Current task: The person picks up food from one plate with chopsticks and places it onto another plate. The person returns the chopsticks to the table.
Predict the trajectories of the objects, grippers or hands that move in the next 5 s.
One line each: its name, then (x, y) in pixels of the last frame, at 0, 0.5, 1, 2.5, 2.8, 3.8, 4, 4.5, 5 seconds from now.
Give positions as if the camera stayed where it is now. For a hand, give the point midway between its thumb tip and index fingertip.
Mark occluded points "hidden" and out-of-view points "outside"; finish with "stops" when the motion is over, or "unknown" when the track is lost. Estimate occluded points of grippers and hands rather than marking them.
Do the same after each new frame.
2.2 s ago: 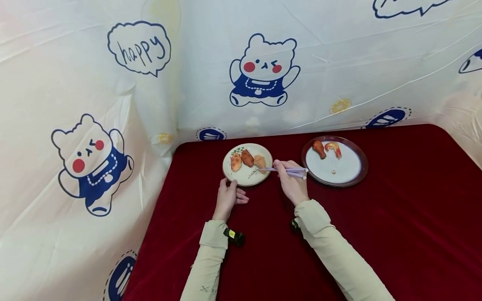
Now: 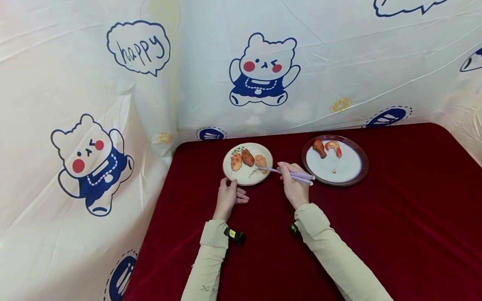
pair of purple chopsticks: (285, 173) (287, 173) (288, 174) (311, 169) (322, 170) (349, 173) (351, 174) (352, 180) (346, 180)
pale breaded chicken drumstick: (261, 162) (260, 161) (259, 161) (273, 147) (283, 145) (309, 145) (311, 147) (314, 155) (314, 161)
right hand: (273, 163) (275, 163) (275, 164) (299, 155) (311, 156) (341, 158) (342, 159) (340, 165) (334, 168)

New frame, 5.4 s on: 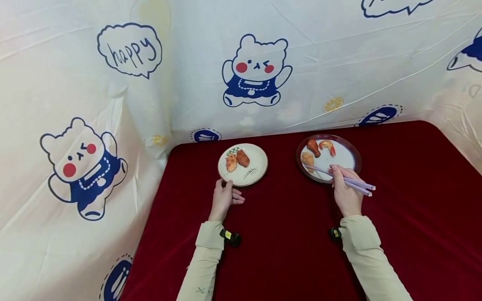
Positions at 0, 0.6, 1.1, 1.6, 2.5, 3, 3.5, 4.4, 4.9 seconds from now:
pair of purple chopsticks: (338, 177) (339, 176) (341, 173) (343, 173) (346, 172) (349, 172) (353, 172) (321, 170) (288, 175)
right hand: (326, 164) (325, 163) (326, 162) (328, 161) (333, 159) (336, 158) (338, 157) (306, 158) (275, 163)

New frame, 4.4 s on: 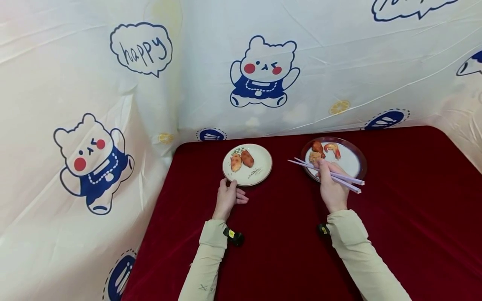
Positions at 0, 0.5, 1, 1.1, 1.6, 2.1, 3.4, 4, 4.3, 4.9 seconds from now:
pair of purple chopsticks: (326, 172) (294, 176) (284, 175) (283, 174) (278, 167) (274, 165) (282, 168) (269, 169) (266, 172) (272, 169)
dark brown chicken wing: (247, 159) (247, 159) (247, 159) (247, 159) (247, 159) (247, 158) (254, 166) (248, 167) stops
right hand: (312, 160) (281, 164) (271, 163) (270, 162) (266, 156) (264, 155) (271, 156) (252, 163) (246, 166) (258, 160)

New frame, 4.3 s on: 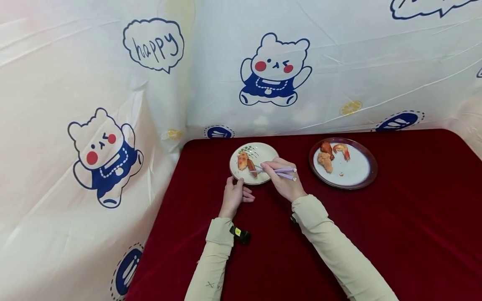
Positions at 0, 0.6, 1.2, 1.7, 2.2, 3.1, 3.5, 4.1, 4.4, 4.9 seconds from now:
pair of purple chopsticks: (274, 171) (280, 169) (290, 170) (292, 171) (292, 172) (299, 172) (305, 172) (321, 170) (333, 171) (362, 173)
dark brown chicken wing: (252, 167) (255, 167) (260, 168) (262, 168) (261, 168) (264, 165) (269, 163) (279, 157) (289, 155) (315, 151)
right hand: (255, 165) (266, 159) (279, 159) (281, 161) (283, 161) (290, 160) (297, 159) (313, 157) (328, 158) (359, 159)

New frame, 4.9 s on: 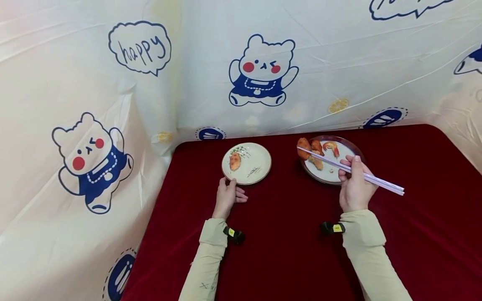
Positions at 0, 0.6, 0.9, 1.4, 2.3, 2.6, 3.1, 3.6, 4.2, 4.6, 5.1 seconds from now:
pair of purple chopsticks: (349, 169) (381, 171) (391, 173) (396, 179) (392, 181) (390, 181) (384, 179) stops
dark brown chicken wing: (304, 149) (333, 145) (342, 146) (347, 152) (347, 163) (348, 162) (348, 160) stops
right hand: (346, 155) (380, 156) (390, 159) (393, 164) (386, 167) (383, 167) (375, 164) stops

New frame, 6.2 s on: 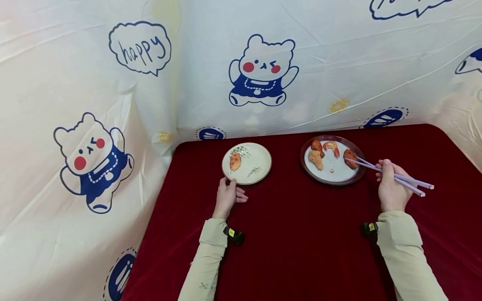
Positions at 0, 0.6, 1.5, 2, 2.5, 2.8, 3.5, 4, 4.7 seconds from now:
pair of purple chopsticks: (389, 174) (389, 174) (368, 166) (308, 168) (279, 166) (271, 163) (269, 164) (264, 164) (260, 164)
right hand: (379, 159) (377, 160) (359, 151) (295, 154) (269, 154) (261, 153) (258, 154) (256, 154) (251, 154)

